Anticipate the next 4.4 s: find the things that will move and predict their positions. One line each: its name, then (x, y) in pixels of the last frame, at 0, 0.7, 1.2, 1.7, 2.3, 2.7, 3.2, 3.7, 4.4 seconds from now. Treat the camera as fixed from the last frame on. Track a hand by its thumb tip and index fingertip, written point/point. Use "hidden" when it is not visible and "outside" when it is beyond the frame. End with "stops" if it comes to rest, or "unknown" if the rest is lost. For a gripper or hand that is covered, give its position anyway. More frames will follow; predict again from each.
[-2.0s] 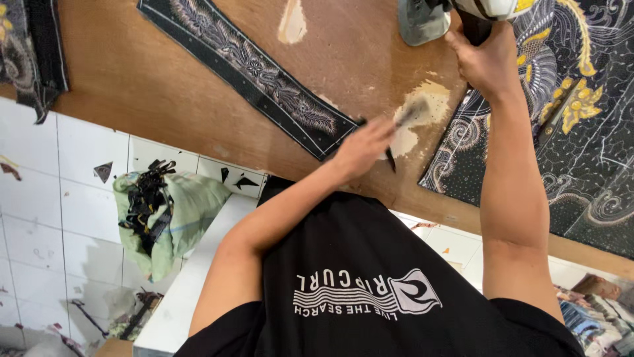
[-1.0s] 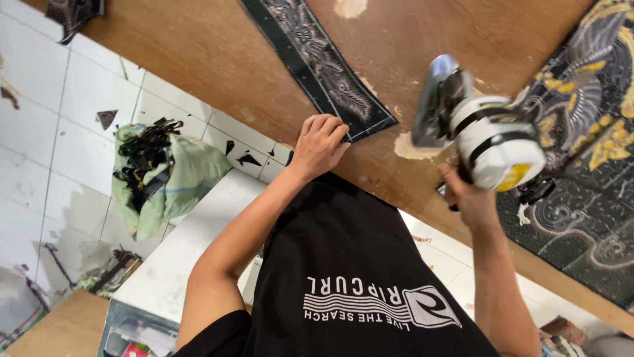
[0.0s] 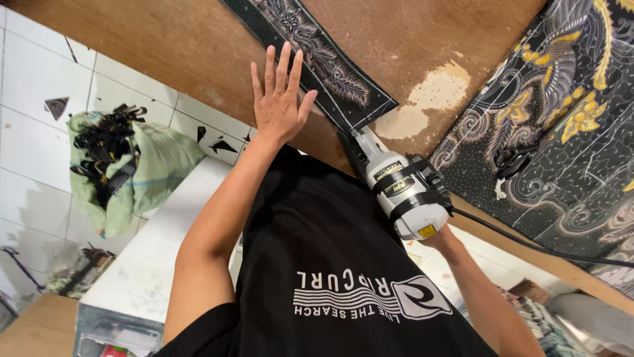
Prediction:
white electric rotary fabric cutter: (398, 188) (397, 166) (382, 137) (368, 112) (358, 92) (342, 67) (309, 31) outside outside
left hand: (314, 91)/(300, 53) (311, 91)/(292, 54) (304, 88)/(288, 54) (281, 59)/(251, 26) (341, 148)/(346, 133) (343, 148)/(352, 125) (326, 120)/(325, 94) (318, 116)/(319, 84) (312, 114)/(316, 90)
right hand: (405, 223)/(404, 214) (395, 204)/(392, 193) (371, 175)/(370, 165) (351, 149)/(358, 147) (343, 133)/(349, 126) (328, 114)/(336, 104) (301, 84)/(305, 74) (265, 37)/(264, 20) outside

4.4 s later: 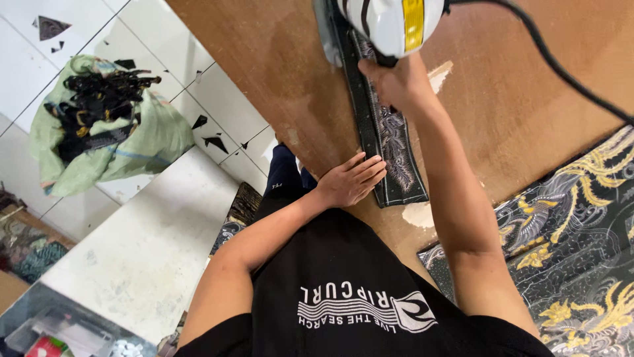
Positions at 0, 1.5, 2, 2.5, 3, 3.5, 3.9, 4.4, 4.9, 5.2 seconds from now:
white electric rotary fabric cutter: (384, 20) (373, 281) (389, 273) (387, 253) (367, 250) (383, 252) (394, 241) (431, 220) (464, 221) (498, 202)
curved black batik strip with gray motif: (381, 104) (381, 104) (387, 107) (403, 116) (406, 133) (380, 123) stops
left hand: (371, 187)/(383, 170) (311, 19)/outside (301, 6)/outside (415, 159)/(432, 172) (434, 189)/(455, 191) (418, 191)/(449, 182) (415, 192)/(447, 182) (414, 190)/(441, 177) (374, 150)/(400, 138) (333, 118)/(346, 95)
right hand: (362, 63)/(372, 45) (343, 294)/(347, 300) (364, 281)/(362, 287) (358, 255)/(351, 266) (351, 259)/(357, 256) (364, 253)/(369, 251) (374, 240)/(377, 237) (418, 223)/(414, 225) (438, 225)/(430, 238) (468, 207)/(467, 213)

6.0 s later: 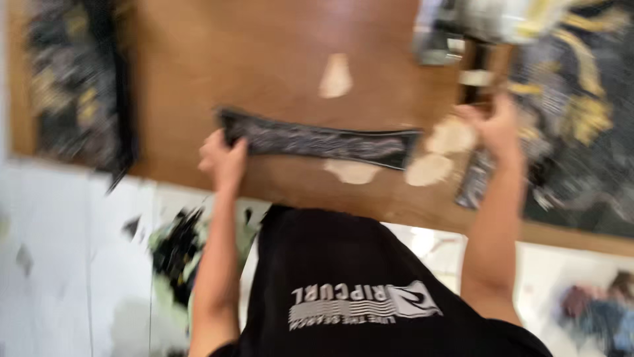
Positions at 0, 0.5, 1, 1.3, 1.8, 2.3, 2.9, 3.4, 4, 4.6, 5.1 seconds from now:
white electric rotary fabric cutter: (480, 20) (467, 22) stops
curved black batik strip with gray motif: (317, 142) (325, 138) (336, 171) (273, 187) (165, 172) (98, 109) (84, 53) (103, 67) stops
rectangular black batik strip with yellow flowers: hidden hidden hidden hidden hidden hidden outside outside outside (282, 32) (272, 68)
left hand: (245, 140)/(231, 135) (252, 133)/(237, 132) (330, 191)/(330, 178) (203, 211)/(196, 200) (96, 246)/(92, 242) (105, 217)/(103, 214) (112, 118)/(88, 93) (138, 113)/(123, 89) (195, 201)/(183, 183) (196, 112)/(199, 98) (249, 65)/(254, 36)
right hand: (466, 114)/(487, 98) (425, 146)/(440, 120) (340, 173)/(333, 147) (337, 186)/(331, 181) (228, 109)/(223, 104) outside (175, 69)/(168, 53) (249, 111)/(253, 91) outside (342, 148)/(344, 151) (318, 161)/(334, 143)

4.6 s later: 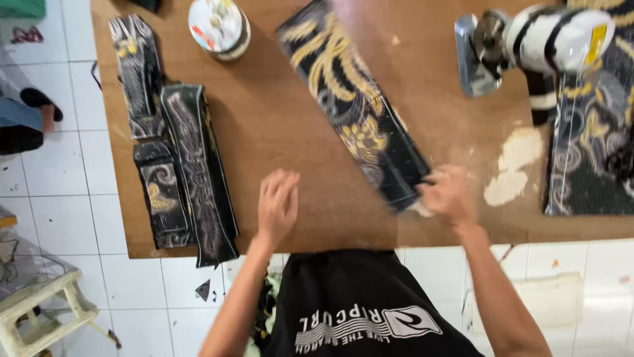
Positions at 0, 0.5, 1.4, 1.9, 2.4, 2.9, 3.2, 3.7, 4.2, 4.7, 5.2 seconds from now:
white electric rotary fabric cutter: (535, 44) (535, 44) (535, 44) (535, 44) (535, 44) (532, 77) (530, 98) (554, 140) (561, 205) (548, 209) (519, 197)
rectangular black batik strip with yellow flowers: (355, 107) (350, 138) (349, 169) (346, 175) (346, 172) (346, 172) (345, 180) (355, 179) (381, 180) (385, 160) (385, 160)
left hand: (293, 192)/(296, 181) (320, 137)/(319, 111) (251, 172)/(241, 167) (251, 180)/(247, 185) (313, 216)/(309, 216) (467, 213)/(466, 207) (462, 205)/(457, 198) (463, 204)/(460, 200) (493, 218)/(480, 207) (435, 210)/(414, 201) (415, 205)/(390, 198)
right hand: (423, 189)/(425, 191) (397, 204)/(409, 184) (439, 191)/(450, 187) (446, 191)/(458, 187) (536, 146)/(572, 142) (518, 102)/(523, 94) (541, 145)/(539, 134) (566, 184)/(569, 164) (593, 232)/(594, 222) (587, 233)/(580, 222) (554, 229)/(542, 219)

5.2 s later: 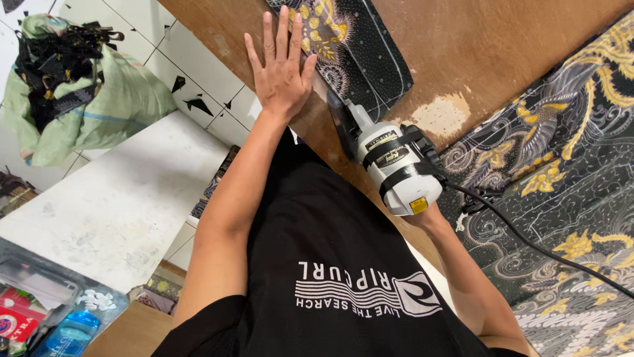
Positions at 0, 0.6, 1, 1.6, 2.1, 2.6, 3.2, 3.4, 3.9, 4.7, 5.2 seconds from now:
white electric rotary fabric cutter: (393, 164) (391, 141) (387, 127) (375, 98) (360, 68) (338, 34) outside outside outside outside (285, 13)
thin batik fabric offcut: hidden hidden hidden hidden hidden (309, 64) (309, 64) (309, 64) (309, 64) (289, 45) outside
left hand: (313, 55)/(296, 16) (311, 51)/(293, 11) (283, 20)/outside outside (242, 19)/outside (316, 113)/(319, 76) (313, 110)/(318, 73) (311, 109)/(317, 72) (314, 112)/(318, 76) (292, 101)/(296, 97) outside
right hand: (390, 199)/(391, 186) (386, 179)/(385, 170) (384, 165)/(381, 155) (364, 137)/(358, 125) (343, 107)/(347, 97) (316, 75)/(319, 60) (263, 13)/outside outside outside outside (272, 70)/(278, 46)

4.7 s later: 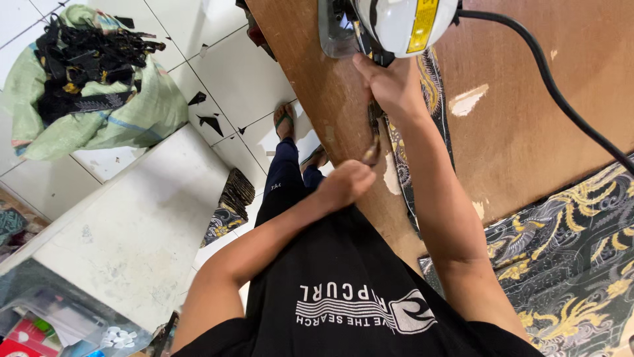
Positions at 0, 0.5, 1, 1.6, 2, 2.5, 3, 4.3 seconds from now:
white electric rotary fabric cutter: (391, 22) (397, 130) (412, 265) (436, 277) (435, 278) (396, 269) (399, 277) (426, 247)
rectangular black batik strip with yellow flowers: (428, 104) (428, 104) (456, 128) (446, 94) (460, 108) (471, 143) stops
thin batik fabric offcut: (373, 139) (36, 91) hidden hidden hidden hidden hidden hidden
left hand: (364, 182)/(366, 178) (105, 107)/(84, 79) (405, 109)/(420, 82) (430, 178)/(439, 176) (426, 199)/(435, 198) (434, 204)/(459, 187) (419, 212)/(439, 208) (417, 161)/(426, 132)
right hand: (355, 53)/(363, 47) (380, 172)/(388, 155) (413, 294)/(418, 288) (411, 283)/(406, 291) (414, 286)/(416, 284) (376, 289)/(381, 281) (385, 292)/(386, 279) (413, 271)/(416, 263)

